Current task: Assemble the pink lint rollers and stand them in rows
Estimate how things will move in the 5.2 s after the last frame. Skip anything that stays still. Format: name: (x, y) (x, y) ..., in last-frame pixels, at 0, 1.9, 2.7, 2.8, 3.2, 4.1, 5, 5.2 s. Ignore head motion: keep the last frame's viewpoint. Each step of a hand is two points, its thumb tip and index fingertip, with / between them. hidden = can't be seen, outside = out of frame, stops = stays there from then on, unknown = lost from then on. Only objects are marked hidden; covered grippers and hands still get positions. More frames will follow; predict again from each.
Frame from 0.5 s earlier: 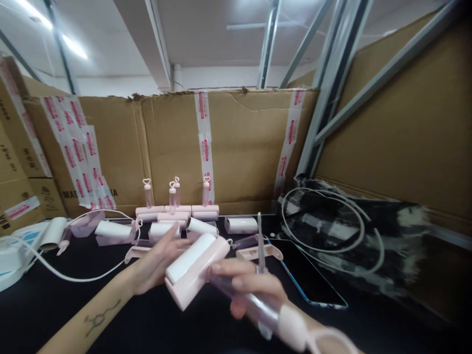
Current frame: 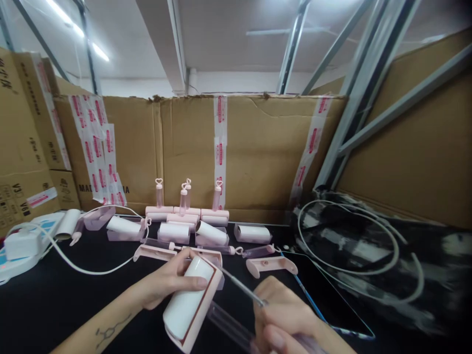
clear-handled metal pry tool: (251, 295) hidden (241, 338) (261, 340) (266, 317) (245, 324) stops
pink roller frame: (205, 300) (206, 315) (224, 287) (239, 284) (230, 284) (231, 262) stops
white lint roll: (187, 298) (192, 305) (212, 294) (193, 272) (183, 253) (174, 264) stops
purple handle with heart loop: (232, 329) hidden (275, 290) (294, 304) (289, 307) (280, 313) stops
round pink end cap: hidden hidden hidden hidden (185, 254) hidden (198, 264) (198, 265)
left hand: (206, 281)/(206, 260) (210, 280)/(209, 282) (195, 251)/(200, 249) (178, 238)/(185, 236) (189, 255)/(186, 242) (196, 265)/(201, 242) (196, 267)/(198, 253) (196, 267)/(199, 254)

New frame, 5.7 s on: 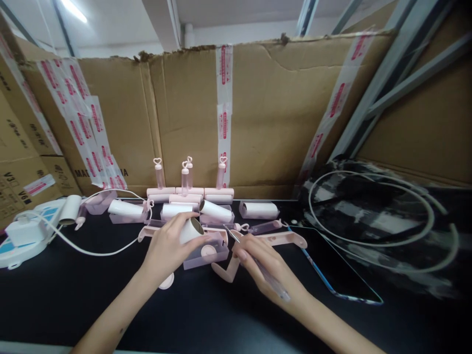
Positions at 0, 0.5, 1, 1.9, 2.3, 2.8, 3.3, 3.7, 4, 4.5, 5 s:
clear-handled metal pry tool: (265, 273) (237, 282) (196, 278) (266, 276) (316, 270) (251, 267) (268, 260) (235, 285) (249, 269) (255, 308) (255, 235)
pink roller frame: (230, 267) (230, 267) (230, 267) (235, 268) (253, 258) (206, 235) (120, 230) (213, 307) (189, 301) (101, 240) (92, 245)
white lint roll: (187, 232) (163, 211) (145, 221) (132, 250) (121, 227) (115, 225) stops
translucent purple roller cover: (206, 254) (206, 254) (183, 250) (138, 259) (123, 236) (111, 236) stops
purple handle with heart loop: (295, 292) (295, 292) (295, 292) (264, 278) (311, 280) (236, 258) (247, 241) (205, 289) (189, 295) (114, 240) (111, 241)
round pink end cap: (167, 280) (167, 280) (168, 244) hidden hidden hidden hidden hidden hidden hidden hidden
left hand: (203, 232)/(196, 216) (184, 211)/(171, 192) (169, 223)/(138, 200) (131, 257)/(146, 229) (124, 231)/(129, 208) (224, 249)/(225, 246) (138, 234)/(137, 224) (206, 307)/(219, 291) (186, 303)/(205, 279) (112, 245)/(128, 236) (113, 246)/(118, 231)
right hand: (239, 252)/(236, 259) (210, 268)/(204, 263) (177, 273)/(176, 266) (266, 283)/(256, 275) (282, 273)/(273, 266) (226, 264)/(225, 250) (246, 249)/(234, 226) (214, 277)/(203, 275) (223, 254)/(217, 255) (224, 299)/(213, 298) (217, 177)/(225, 176)

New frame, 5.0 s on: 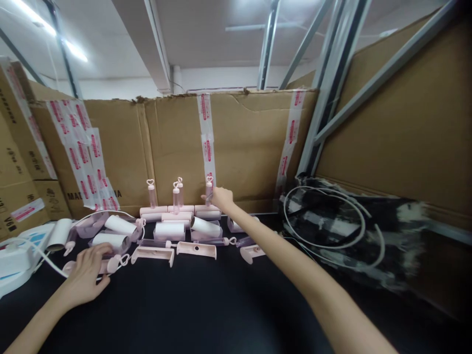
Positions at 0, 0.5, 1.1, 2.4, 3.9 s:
clear-handled metal pry tool: (236, 244) (234, 203) (267, 259) (208, 290) (277, 253)
pink roller frame: (207, 208) (211, 217) (205, 244) (185, 314) (216, 276)
white lint roll: hidden (210, 227) (200, 228) (174, 307) (171, 242)
translucent purple roller cover: (207, 215) (211, 231) (216, 282) stops
purple handle with heart loop: (209, 192) (231, 198) (270, 271) (207, 330) (287, 253)
left hand: (105, 268)/(112, 252) (185, 260)/(172, 226) (161, 239)/(181, 226) (194, 262)/(197, 270) (172, 211)/(174, 210)
right hand: (205, 195)/(212, 194) (214, 206)/(219, 203) (236, 268)/(239, 248) (209, 314)/(223, 324) (252, 234)/(257, 245)

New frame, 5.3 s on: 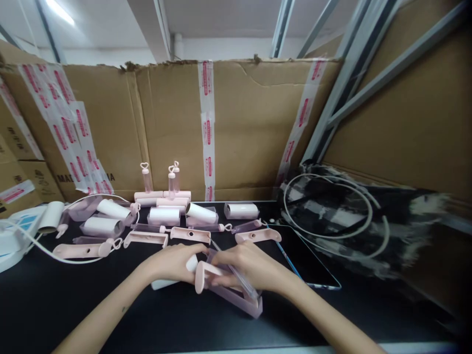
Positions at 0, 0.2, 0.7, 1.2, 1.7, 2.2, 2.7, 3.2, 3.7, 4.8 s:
clear-handled metal pry tool: (237, 275) (266, 237) (251, 246) (247, 287) (241, 306) (225, 297) (205, 281) (259, 288) (247, 285) (264, 284)
pink roller frame: (206, 275) (241, 245) (224, 244) (228, 242) stops
white lint roll: (174, 273) (160, 274) (168, 231) (168, 255) (162, 261) (165, 263) (164, 265) (163, 242) (175, 243) (174, 245)
translucent purple roller cover: (240, 297) (214, 275) (202, 266) stops
purple handle with heart loop: (230, 281) (230, 256) (230, 256) (230, 256) (230, 256) (230, 256) (230, 256) (230, 256) (230, 256) hidden
round pink end cap: hidden hidden hidden hidden hidden hidden hidden hidden (194, 247) (199, 257)
left hand: (204, 289)/(211, 258) (190, 286)/(190, 258) (174, 236)/(174, 218) (191, 255)/(195, 229) (186, 269)/(194, 235) (190, 265)/(196, 241) (190, 263)/(192, 247) (187, 252)/(182, 218) (164, 222)/(162, 226) (159, 221)/(161, 231)
right hand: (216, 280)/(219, 270) (234, 231)/(234, 232) (226, 233)/(221, 228) (218, 268)/(212, 279) (211, 279)/(212, 287) (215, 292)/(207, 296) (209, 299)/(213, 309) (228, 270)/(222, 265) (219, 266)/(224, 281) (228, 257)/(234, 278)

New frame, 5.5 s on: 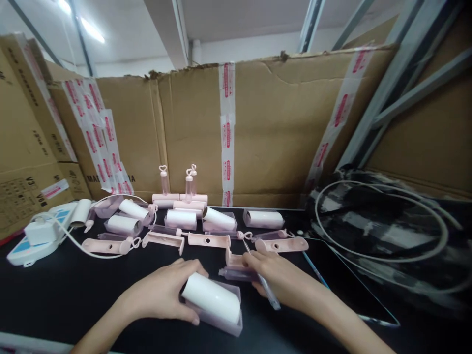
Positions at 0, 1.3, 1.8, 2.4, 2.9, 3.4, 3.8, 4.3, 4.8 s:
clear-handled metal pry tool: (264, 283) (102, 262) (159, 243) (237, 216) (259, 263) (275, 259) (329, 304) (241, 291) (231, 288)
pink roller frame: (236, 260) (88, 242) (101, 239) stops
white lint roll: (212, 298) hidden (64, 274) stops
translucent purple roller cover: (215, 313) hidden (68, 290) stops
purple handle with heart loop: (240, 274) (93, 259) (105, 266) stops
pink roller frame with handle: (189, 206) (189, 206) (189, 206) (214, 230) (233, 270) (222, 248) (199, 275) (208, 292) (209, 297)
white lint roll: hidden hidden hidden (213, 244) (232, 285) (215, 231) (185, 267) (192, 282) (197, 291)
translucent purple roller cover: hidden hidden hidden (213, 253) (233, 293) (227, 279) stops
right hand: (263, 277)/(250, 271) (82, 268)/(87, 252) (194, 189)/(199, 189) (209, 205)/(215, 208) (230, 245)/(237, 252) (238, 280)/(238, 267) (270, 296)/(267, 302) (252, 326)/(270, 347) (236, 331)/(224, 304)

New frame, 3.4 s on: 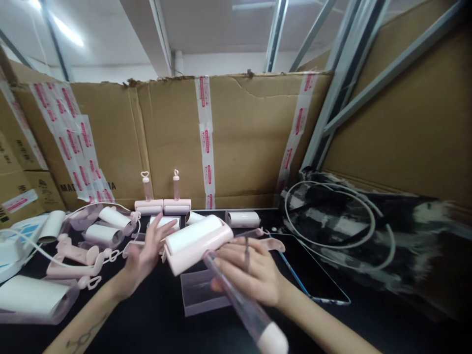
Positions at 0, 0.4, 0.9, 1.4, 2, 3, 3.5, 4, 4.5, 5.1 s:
clear-handled metal pry tool: (246, 256) (287, 290) (217, 289) (207, 288) (210, 291) (265, 245) (258, 251) (249, 286) (251, 285) (257, 272)
pink roller frame with handle: (201, 250) (180, 280) (188, 295) (190, 300) (197, 298) (246, 238) (224, 243) (219, 245) stops
white lint roll: (194, 234) (166, 273) (173, 287) (177, 296) (183, 294) (181, 256) (173, 257) (171, 262) (170, 265) (184, 251)
round pink end cap: hidden hidden hidden hidden hidden hidden hidden (195, 260) (197, 259) (196, 278)
right hand: (214, 279)/(214, 267) (240, 290)/(238, 297) (224, 320)/(242, 339) (210, 329)/(201, 304) (207, 316)/(217, 329) (243, 226)/(243, 229) (232, 232)/(231, 249) (219, 269)/(222, 295) (224, 263)/(230, 292) (225, 250)/(228, 282)

